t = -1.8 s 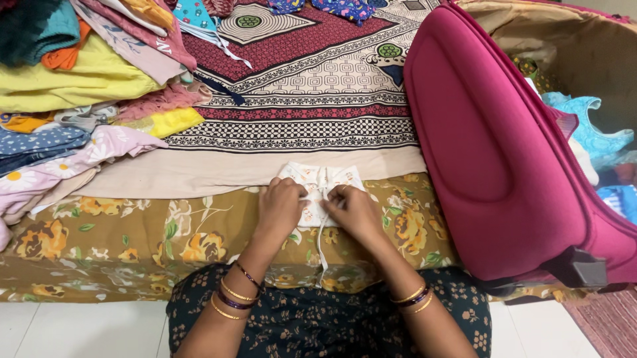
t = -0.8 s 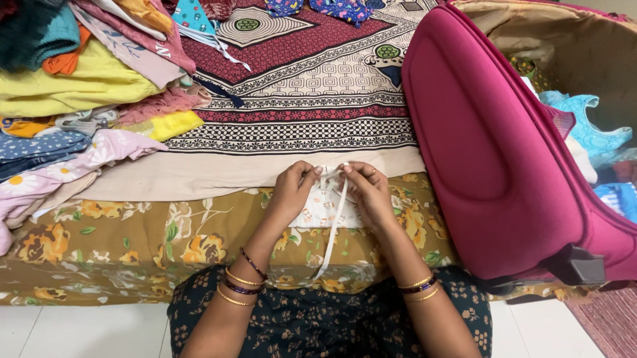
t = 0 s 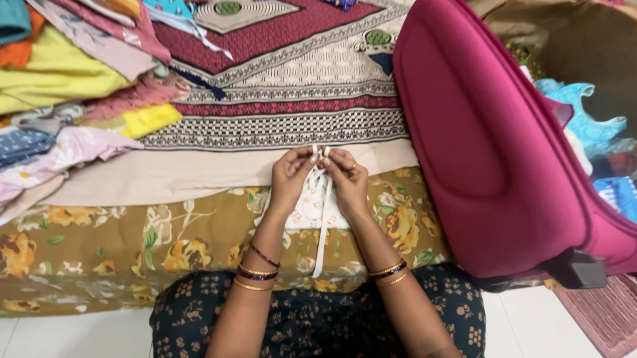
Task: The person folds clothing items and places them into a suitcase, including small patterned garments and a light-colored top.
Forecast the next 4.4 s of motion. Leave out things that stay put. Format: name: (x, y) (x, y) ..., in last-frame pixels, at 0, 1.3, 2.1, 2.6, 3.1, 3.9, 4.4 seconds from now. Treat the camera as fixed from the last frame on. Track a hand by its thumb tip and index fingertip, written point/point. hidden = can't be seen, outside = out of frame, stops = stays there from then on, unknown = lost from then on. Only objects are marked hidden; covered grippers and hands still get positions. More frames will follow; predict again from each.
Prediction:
white printed cloth nappy with ties: (317, 201) (309, 203) (314, 207) (313, 206) (310, 198) (327, 198) (603, 61)
left hand: (314, 160)/(314, 152) (311, 165)/(315, 166) (313, 181)/(309, 173) (310, 179)/(311, 175) (294, 188)/(291, 183) (318, 191)/(316, 176) (311, 194)/(309, 167)
right hand: (326, 162)/(325, 153) (324, 169)/(326, 163) (321, 174)/(331, 159) (323, 174)/(323, 171) (339, 166)/(337, 167) (335, 206)/(335, 167) outside

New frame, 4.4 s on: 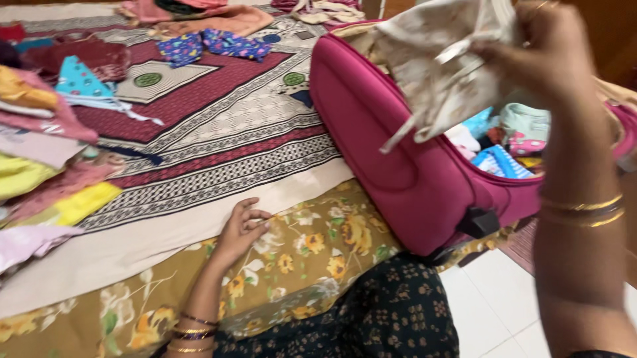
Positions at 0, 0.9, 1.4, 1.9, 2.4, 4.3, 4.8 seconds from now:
white printed cloth nappy with ties: (443, 65) (449, 106) stops
left hand: (267, 227)/(259, 202) (261, 215)/(252, 201) (260, 214)/(251, 202) (169, 198)/(153, 191) (174, 211)/(163, 201) (188, 255)/(164, 241) (190, 249)/(167, 235)
right hand: (477, 46)/(495, 44) (491, 19)/outside (274, 218)/(280, 186) (267, 214)/(271, 191) (260, 190)/(266, 173) unknown

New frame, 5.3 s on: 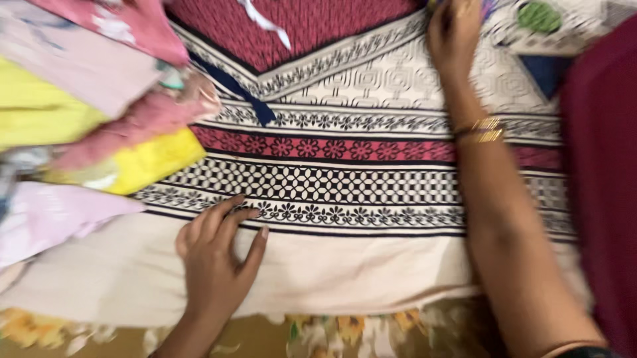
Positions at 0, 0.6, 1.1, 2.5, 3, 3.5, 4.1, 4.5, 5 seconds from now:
blue heart-print dress: (482, 8) hidden outside hidden outside outside hidden outside hidden
left hand: (263, 235)/(253, 214) (258, 217)/(256, 215) (337, 334)/(311, 289) outside (337, 154)/(301, 154) (192, 174)/(199, 171) unknown
right hand: (442, 8)/(448, 4) outside outside/(371, 323) outside outside outside unknown

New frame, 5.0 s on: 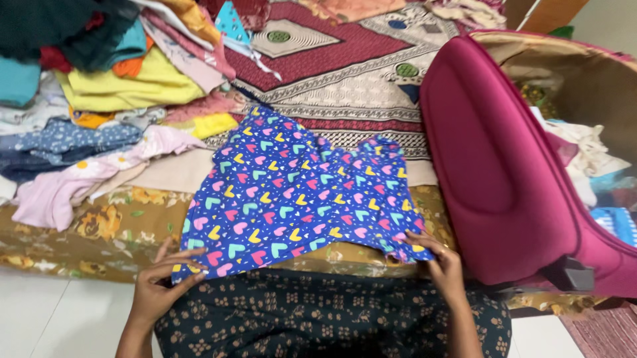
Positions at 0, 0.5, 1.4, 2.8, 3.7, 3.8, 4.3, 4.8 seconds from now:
blue heart-print dress: (302, 199) (306, 192) (304, 187) (305, 198) (311, 214) (308, 211) (302, 213) (301, 211)
left hand: (202, 277)/(200, 271) (216, 213)/(213, 173) (213, 188)/(192, 196) (286, 168)/(301, 142) (242, 178)/(246, 176) (224, 186)/(228, 183) (202, 209)/(219, 206) (197, 223)/(209, 211)
right hand: (426, 255)/(412, 241) (420, 226)/(416, 219) (411, 198)/(408, 204) (376, 174)/(385, 146) (404, 193)/(404, 186) (399, 208)/(401, 201) (402, 220)/(394, 212) (411, 221)/(395, 213)

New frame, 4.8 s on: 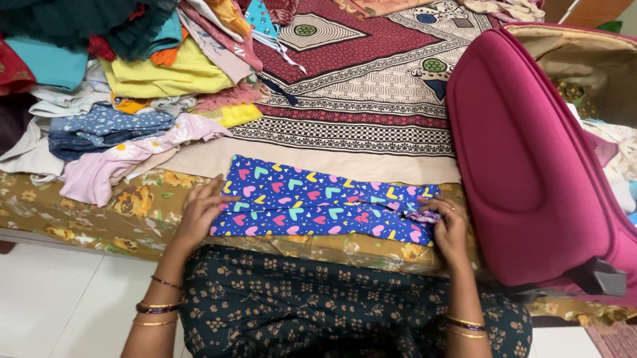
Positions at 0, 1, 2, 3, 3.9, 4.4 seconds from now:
blue heart-print dress: (323, 203) (353, 205) (368, 212) (390, 209) (396, 216) (396, 186)
left hand: (223, 208)/(235, 198) (317, 188)/(307, 187) (343, 219)/(349, 190) (363, 195)/(356, 184) (384, 213)/(378, 203) (407, 204)/(418, 192)
right hand: (435, 221)/(419, 211) (328, 181)/(312, 182) (344, 208)/(357, 182) (372, 211)/(357, 194) (420, 227)/(393, 211) (437, 223)/(419, 212)

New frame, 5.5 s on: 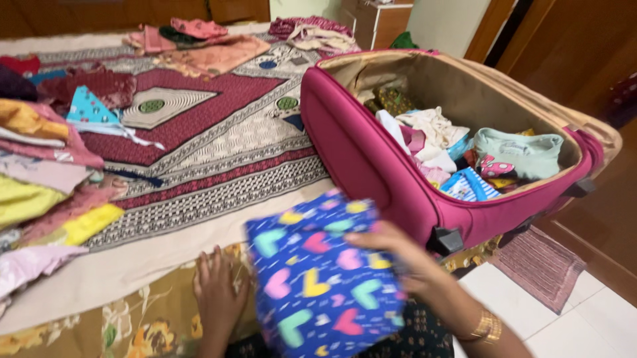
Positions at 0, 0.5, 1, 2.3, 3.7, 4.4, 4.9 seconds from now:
blue heart-print dress: (323, 278) outside (392, 105) stops
light pink daisy-print top: (30, 268) (30, 268) (30, 268) (30, 268) (30, 268) (213, 305) (178, 322)
right hand: (354, 238)/(341, 232) outside (434, 128)/(425, 118) (255, 239)/(258, 217) (281, 244)/(281, 230) (226, 243)/(208, 212) (262, 207)/(254, 202)

